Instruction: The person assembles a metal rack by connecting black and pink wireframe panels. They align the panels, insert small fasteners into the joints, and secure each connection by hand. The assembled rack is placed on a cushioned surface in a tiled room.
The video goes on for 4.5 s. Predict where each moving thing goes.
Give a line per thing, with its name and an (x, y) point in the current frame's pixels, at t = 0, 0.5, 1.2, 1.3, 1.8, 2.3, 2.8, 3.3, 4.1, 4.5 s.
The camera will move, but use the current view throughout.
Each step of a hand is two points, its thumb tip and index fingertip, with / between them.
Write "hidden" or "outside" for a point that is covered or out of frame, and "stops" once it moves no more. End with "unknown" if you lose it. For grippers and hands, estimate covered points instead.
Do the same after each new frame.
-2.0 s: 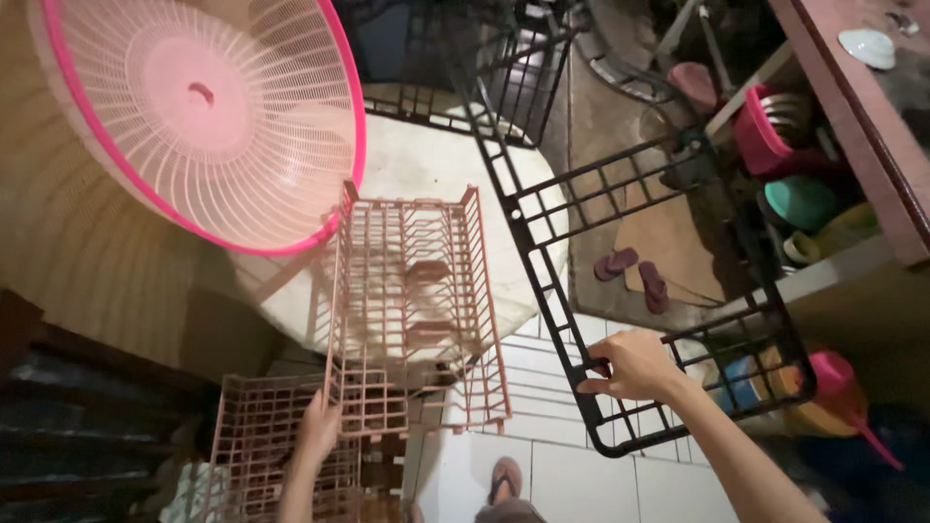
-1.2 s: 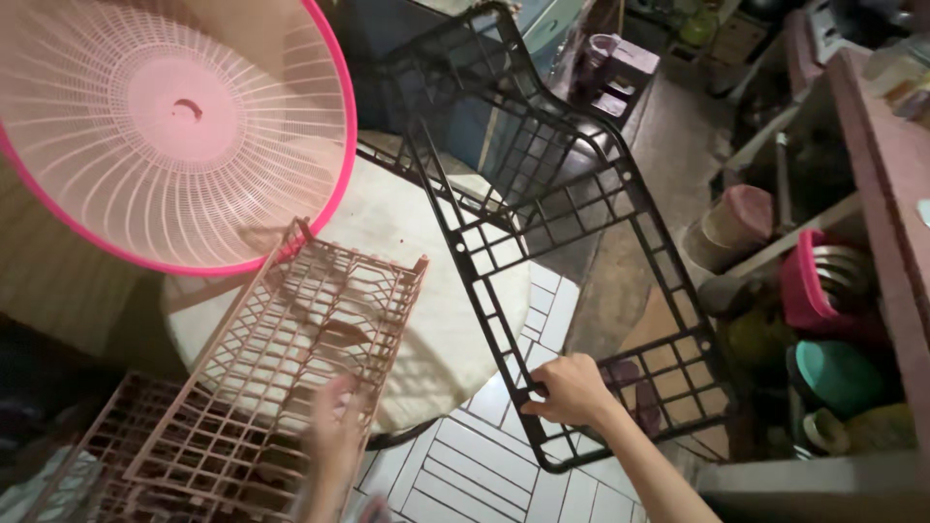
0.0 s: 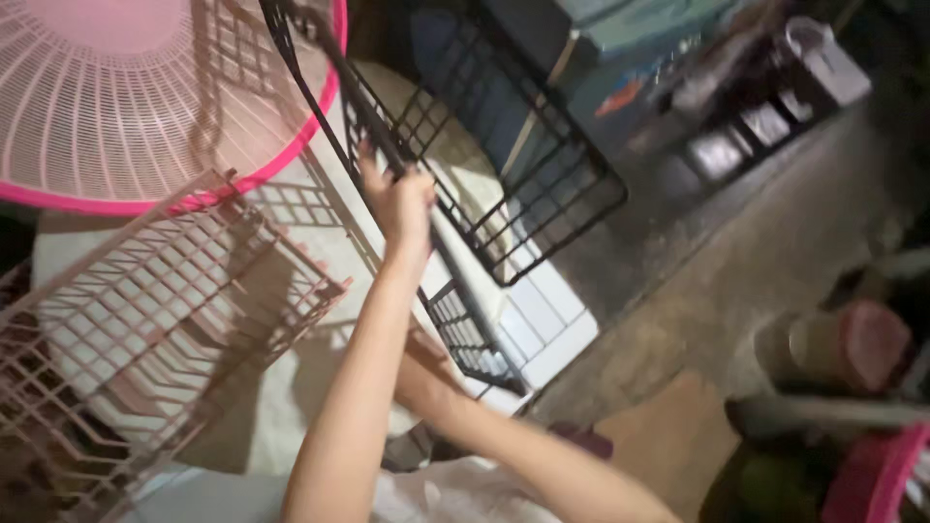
black lattice side panel: (385, 174) (370, 173) (373, 161) (369, 168) (354, 163) (357, 60) outside outside outside outside
black lattice side panel: (487, 145) (497, 129) (483, 114) (477, 120) (470, 137) (511, 55) outside outside outside outside
left hand: (426, 185)/(370, 131) (400, 210)/(350, 149) (408, 218)/(378, 165) (405, 217)/(374, 168) (399, 226)/(367, 179) (426, 196)/(385, 127) (389, 119)/(360, 61) (399, 184)/(377, 155) (445, 158)/(412, 138) (443, 177)/(399, 150)
right hand: (382, 369)/(383, 367) (554, 99)/(583, 63) (534, 97)/(556, 77) (542, 83)/(551, 77) (514, 131)/(518, 122) (575, 138)/(579, 119) (515, 59)/(525, 59) (467, 138)/(474, 132) (457, 176)/(419, 35) (348, 15)/outside

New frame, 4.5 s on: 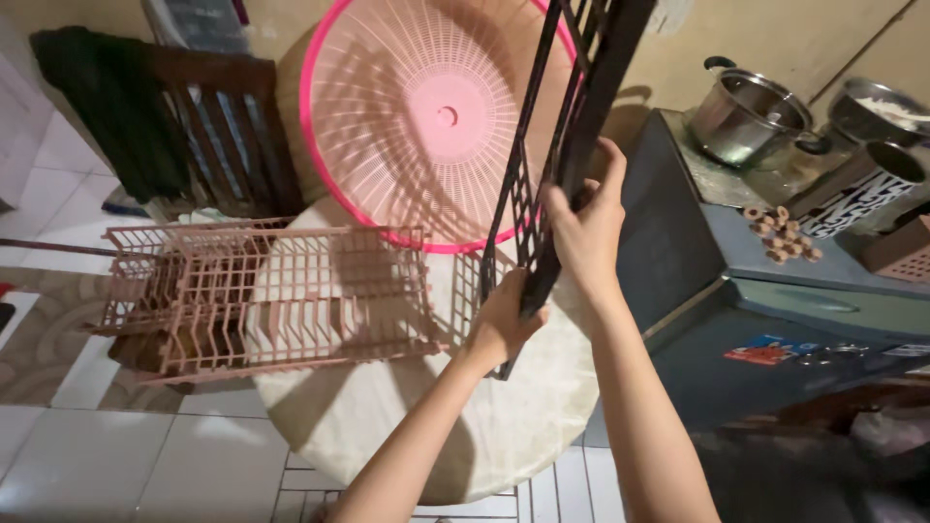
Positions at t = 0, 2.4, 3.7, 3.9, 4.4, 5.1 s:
black lattice side panel: (545, 153) (200, 180) (190, 153) (215, 154) (223, 168) (225, 163)
black lattice side panel: (573, 153) (293, 195) (280, 162) (292, 165) (278, 172) (266, 163)
pink wire dish tray: (298, 302) (298, 302) (298, 302) (298, 302) (298, 302) (323, 383)
left hand: (546, 308)/(528, 273) (188, 205)/(234, 160) (216, 231)/(215, 204) (259, 230)/(246, 196) (279, 230)/(263, 199) (270, 242)/(264, 212)
right hand: (548, 182)/(590, 141) (293, 94)/(290, 113) (305, 143)/(305, 143) (304, 140)/(309, 139) (312, 180)/(321, 153) (275, 408)/(323, 373)

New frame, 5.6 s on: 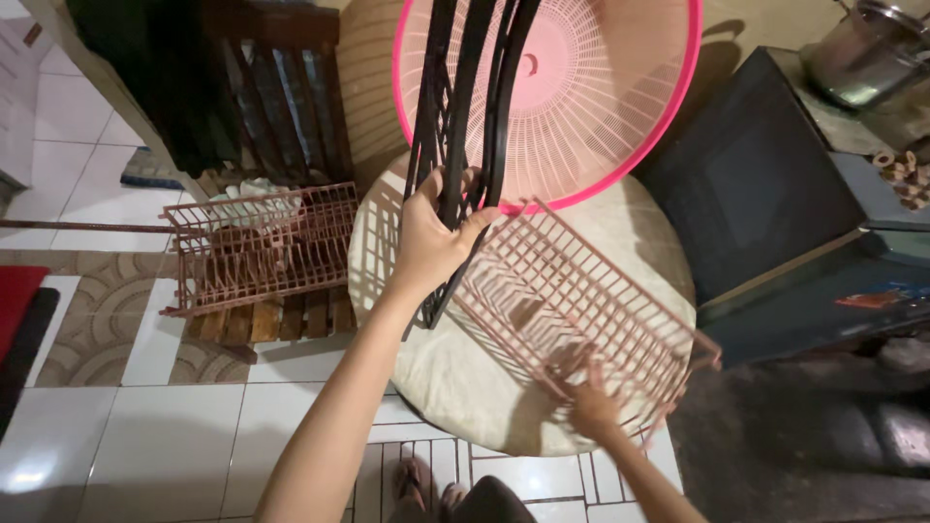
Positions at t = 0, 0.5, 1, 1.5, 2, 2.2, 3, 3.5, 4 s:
black lattice side panel: (443, 131) (455, 117) (457, 90) (421, 82) (402, 91) (398, 95) (403, 109) (401, 107) (438, 100)
black lattice side panel: (488, 131) (508, 123) (546, 69) (616, 76) (668, 89) (678, 107) (679, 136) (706, 117) (642, 121)
pink wire dish tray: (574, 320) (682, 351) stops
left hand: (498, 207)/(477, 182) (511, 205)/(487, 170) (499, 176)/(489, 164) (444, 167)/(427, 187) (434, 163)/(416, 181) (432, 163)/(415, 179) (428, 164)/(417, 179) (426, 164)/(417, 179) (464, 159)/(451, 152)
right hand: (568, 406)/(545, 372) (571, 346)/(578, 277) (514, 134)/(513, 109) (668, 72)/(659, 47) (733, 91)/(733, 65) (762, 117)/(763, 88) (750, 151)/(767, 113) (747, 167)/(754, 114) (669, 158)/(672, 108)

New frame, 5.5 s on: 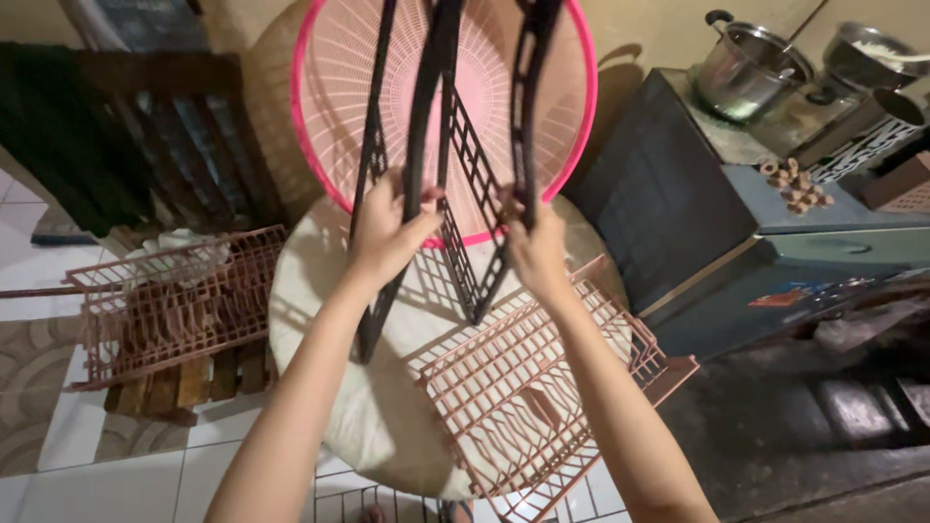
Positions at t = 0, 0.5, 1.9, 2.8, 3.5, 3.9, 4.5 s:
black lattice side panel: (400, 145) (284, 134) (323, 201) (245, 142) (260, 162) (271, 196) (290, 196)
black lattice side panel: (491, 153) (628, 152) (595, 197) (584, 176) stops
pink wire dish tray: (545, 392) (545, 392) (545, 392) (549, 376) (586, 424) (534, 402) (509, 293)
left hand: (437, 210)/(424, 181) (321, 253)/(325, 214) (323, 224)/(303, 178) (318, 266)/(304, 233) (296, 283)/(291, 249) (297, 296)/(292, 258) (304, 295)/(304, 259)
right hand: (508, 211)/(505, 187) (636, 209)/(625, 209) (614, 251)/(614, 256) (576, 452)/(563, 399) (625, 432)/(619, 409) (643, 410)/(644, 402) (516, 391)/(495, 375)

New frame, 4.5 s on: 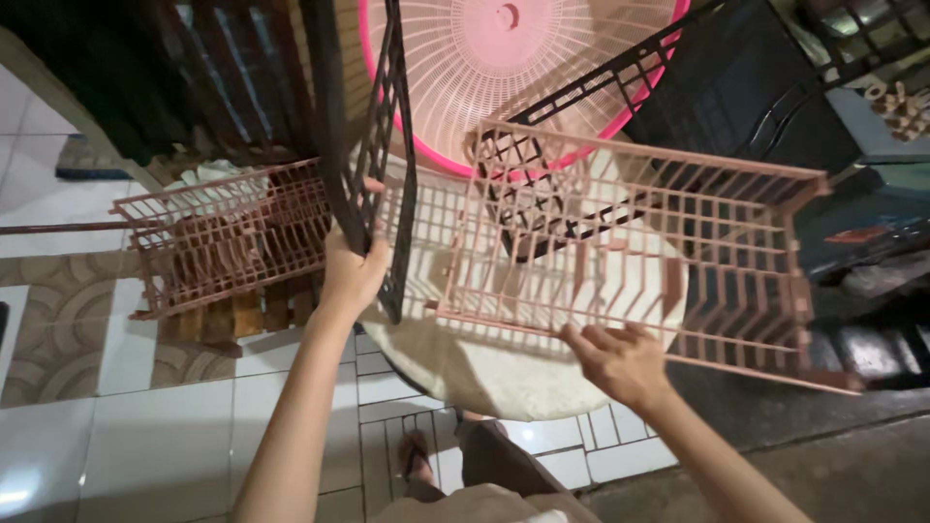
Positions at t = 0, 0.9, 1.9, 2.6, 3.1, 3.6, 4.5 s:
black lattice side panel: (363, 123) (333, 116) (367, 108) (360, 128) (359, 118) (346, 124) (324, 148)
pink wire dish tray: (632, 254) (549, 278) (552, 326) (605, 350) (589, 330) (591, 278) (587, 272)
left hand: (377, 233)/(379, 195) (394, 255)/(373, 191) (410, 241)/(400, 201) (406, 261)/(425, 210) (398, 256)/(419, 213) (396, 273)/(415, 231) (410, 284)/(419, 248)
right hand: (586, 342)/(566, 326) (541, 367)/(530, 351) (590, 308)/(651, 337) (608, 346)/(664, 330) (613, 345)/(629, 305) (575, 256)/(569, 225) (525, 350)/(506, 299)

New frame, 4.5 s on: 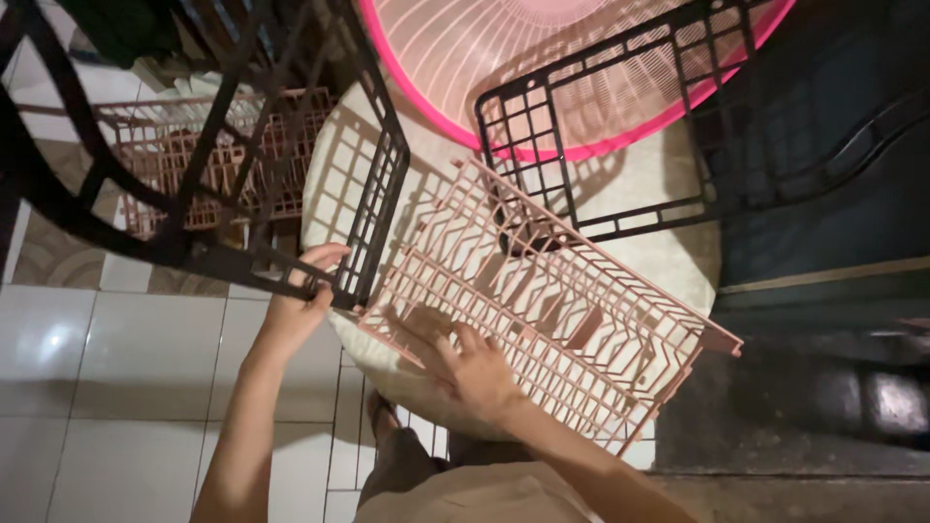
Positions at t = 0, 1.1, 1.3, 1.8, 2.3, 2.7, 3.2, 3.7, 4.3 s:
black lattice side panel: (232, 123) (315, 169) (326, 169) (317, 204) (352, 221) (356, 215) (411, 150) (444, 124) outside
pink wire dish tray: (538, 305) (548, 303) (533, 294) (538, 312) (536, 308) (540, 300) (519, 313) (504, 317) (502, 304)
left hand: (325, 292)/(341, 254) (333, 283)/(330, 279) (338, 282)/(339, 274) (341, 285)/(339, 276) (350, 292)/(346, 291) (357, 290)/(357, 289) (368, 286)/(370, 274) (363, 300)/(367, 276) (366, 267)/(373, 247)
right hand: (445, 380)/(438, 320) (433, 353)/(414, 334) (413, 345)/(401, 330) (427, 347)/(402, 330) (431, 352)/(406, 338) (427, 348)/(407, 334) (405, 352)/(388, 328) (405, 359)/(381, 326) (420, 321)/(405, 284)

